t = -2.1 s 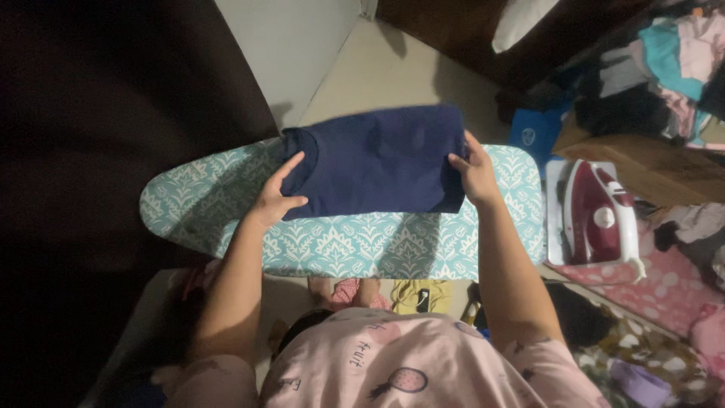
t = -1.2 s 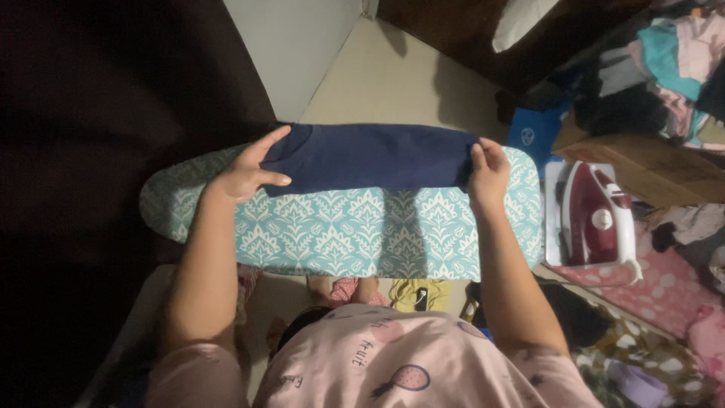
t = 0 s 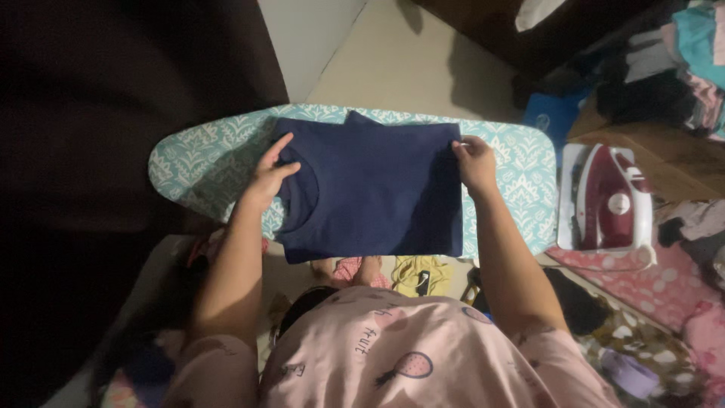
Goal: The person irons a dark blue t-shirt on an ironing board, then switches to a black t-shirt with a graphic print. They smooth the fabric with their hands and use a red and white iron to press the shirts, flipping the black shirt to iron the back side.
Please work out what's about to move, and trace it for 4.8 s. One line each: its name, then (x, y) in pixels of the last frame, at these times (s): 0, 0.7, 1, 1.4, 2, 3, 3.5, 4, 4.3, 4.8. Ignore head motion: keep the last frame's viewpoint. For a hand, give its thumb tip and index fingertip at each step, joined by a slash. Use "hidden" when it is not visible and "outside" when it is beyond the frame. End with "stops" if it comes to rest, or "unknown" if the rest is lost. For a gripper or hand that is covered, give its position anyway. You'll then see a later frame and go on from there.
dark blue t-shirt: (369, 188) (370, 201) (366, 208) (366, 210) (363, 211) (371, 203) (371, 203) (371, 210) (372, 210) (343, 203)
left hand: (300, 169)/(295, 139) (301, 219)/(301, 182) (297, 241)/(293, 200) (298, 266)/(299, 227) (299, 281)/(284, 235) (362, 192)/(348, 157) (372, 233)/(357, 195) (360, 286)/(351, 264) (361, 272)/(368, 270) (301, 244)/(309, 237)
right hand: (452, 146)/(456, 142) (450, 180)/(458, 160) (448, 186)/(459, 169) (452, 200)/(465, 181) (453, 224)/(463, 208) (393, 215)/(411, 181) (374, 208)/(376, 172) (375, 176)/(378, 134) (377, 169)/(373, 144) (380, 170)/(373, 147)

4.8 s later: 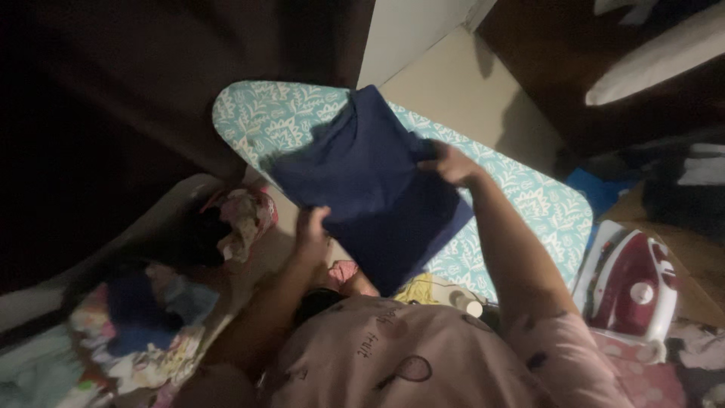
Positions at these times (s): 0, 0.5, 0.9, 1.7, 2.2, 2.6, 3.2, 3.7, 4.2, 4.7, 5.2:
dark blue t-shirt: (372, 189) (311, 170) (262, 135) (277, 103) outside stops
left hand: (324, 209)/(332, 207) (275, 142)/(251, 135) (246, 111)/(229, 97) (308, 147)/(294, 114) (399, 225)/(414, 192) (434, 253)/(458, 239) (629, 239)/(642, 230) outside outside outside outside
right hand: (421, 167)/(420, 145) (365, 178)/(369, 162) (334, 170)/(340, 158) (347, 168)/(346, 176) (410, 220)/(417, 216) (458, 250)/(464, 247) (678, 238)/(679, 238) outside outside outside outside

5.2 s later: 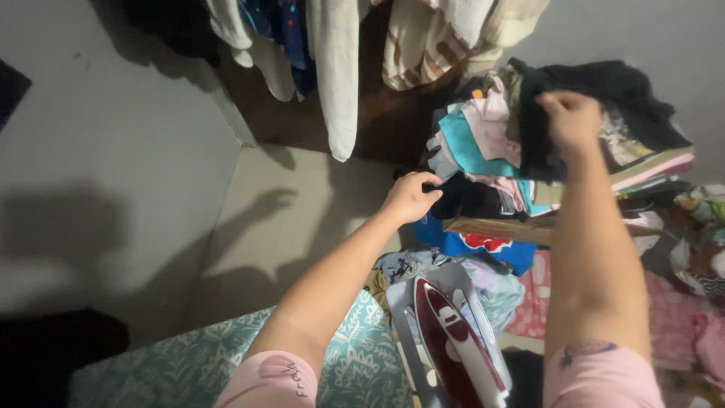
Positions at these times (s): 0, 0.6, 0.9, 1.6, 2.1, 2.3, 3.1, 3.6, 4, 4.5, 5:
black t-shirt with graphic print: (600, 119) (356, 206) (236, 289) (242, 321) (239, 319) (224, 322) (183, 353) (216, 311) (215, 300) (212, 297) (221, 286)
left hand: (439, 194)/(437, 184) (299, 177)/(334, 168) (175, 251)/(213, 238) (133, 341)/(169, 319) (143, 383)/(142, 361) outside/(99, 392) (46, 364)/(44, 351) (93, 262)/(97, 250) (83, 265)/(88, 254) (70, 284)/(77, 269) (56, 306)/(59, 287)
right hand: (543, 100)/(542, 101) (267, 393)/(248, 373) (281, 279)/(262, 247) (214, 306)/(210, 310) (222, 341)/(198, 316) (247, 317)/(239, 301) (300, 314)/(312, 310) (219, 384)/(212, 392) (194, 382)/(183, 361) (164, 376)/(157, 355) (184, 333)/(186, 316)

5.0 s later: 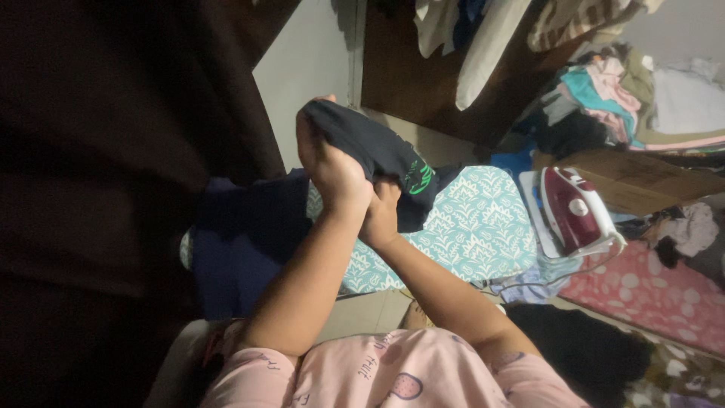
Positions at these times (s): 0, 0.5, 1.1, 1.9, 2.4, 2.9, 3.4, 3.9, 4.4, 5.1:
black t-shirt with graphic print: (391, 168) (383, 166) (372, 190) (391, 210) (402, 243) (409, 232) (396, 304) (382, 258) (372, 253) (321, 244)
left hand: (327, 120)/(332, 105) (321, 114)/(328, 99) (340, 112)/(347, 104) (314, 196)/(302, 174) (316, 272)/(309, 274) (329, 177)/(324, 172) (358, 311)/(353, 311) (313, 225)/(315, 222) (282, 190)/(284, 185) (383, 228)/(385, 205)
right hand: (351, 202)/(358, 186) (341, 211)/(352, 178) (380, 185)/(380, 181) (514, 230)/(509, 208) (516, 315)/(509, 302) (529, 197)/(529, 191) (448, 299)/(446, 295) (476, 246)/(476, 243) (481, 224)/(477, 225) (442, 269)/(464, 241)

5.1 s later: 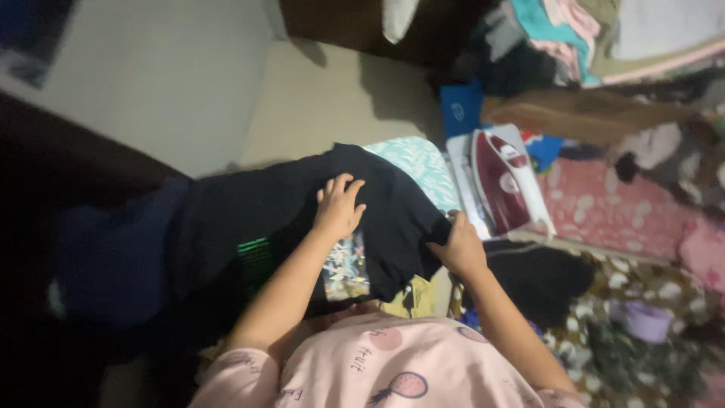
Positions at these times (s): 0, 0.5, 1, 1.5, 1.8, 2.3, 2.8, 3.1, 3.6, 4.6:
black t-shirt with graphic print: (297, 232) (286, 249) (282, 268) (283, 261) (281, 261) (283, 261) (300, 261) (297, 260) (283, 259) (281, 257)
left hand: (364, 208)/(363, 181) (363, 194)/(356, 189) (395, 290)/(373, 284) (376, 287)/(376, 281) (384, 269)/(380, 258) (380, 268)/(372, 226) (343, 192)/(342, 178) (332, 196)/(324, 186) (363, 211)/(369, 203) (370, 219)/(359, 188)
right hand: (431, 245)/(453, 214) (439, 263)/(458, 252) (412, 262)/(426, 249) (430, 235)/(434, 241) (409, 257)/(414, 246) (414, 243)/(414, 212) (416, 237)/(429, 204) (414, 239)/(427, 203) (413, 240)/(433, 206) (388, 251)/(424, 216)

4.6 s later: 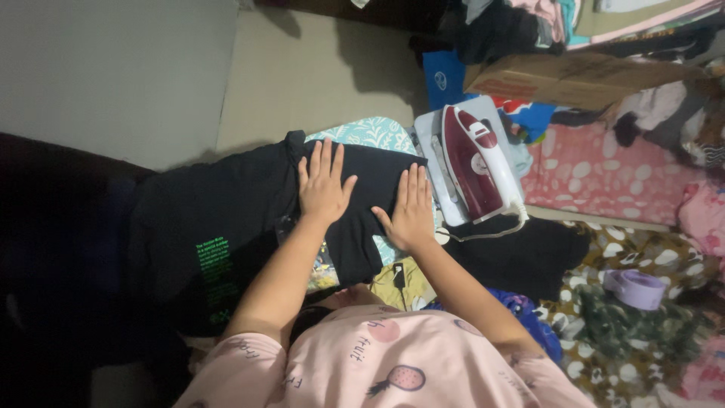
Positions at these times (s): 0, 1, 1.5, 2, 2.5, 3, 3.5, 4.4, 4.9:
black t-shirt with graphic print: (263, 221) (263, 221) (263, 221) (254, 223) (245, 222) (247, 215) stops
red and white iron: (479, 163) (479, 163) (481, 165) (418, 206) (368, 186) (385, 207) (364, 174) (391, 183) (401, 191)
left hand: (353, 176)/(339, 144) (368, 199)/(356, 161) (374, 189)/(364, 151) (322, 149)/(314, 140) (314, 150)/(308, 142) (311, 145)/(305, 140) (308, 143)/(303, 140) (347, 174)/(336, 141) (346, 166)/(332, 137)
right hand: (373, 207)/(408, 170) (369, 204)/(394, 164) (480, 163)/(498, 151) (419, 210)/(422, 201) (360, 186)/(364, 172) (384, 213)/(382, 184) (357, 169)/(364, 160) (383, 180)/(390, 178) (395, 183)/(401, 180)

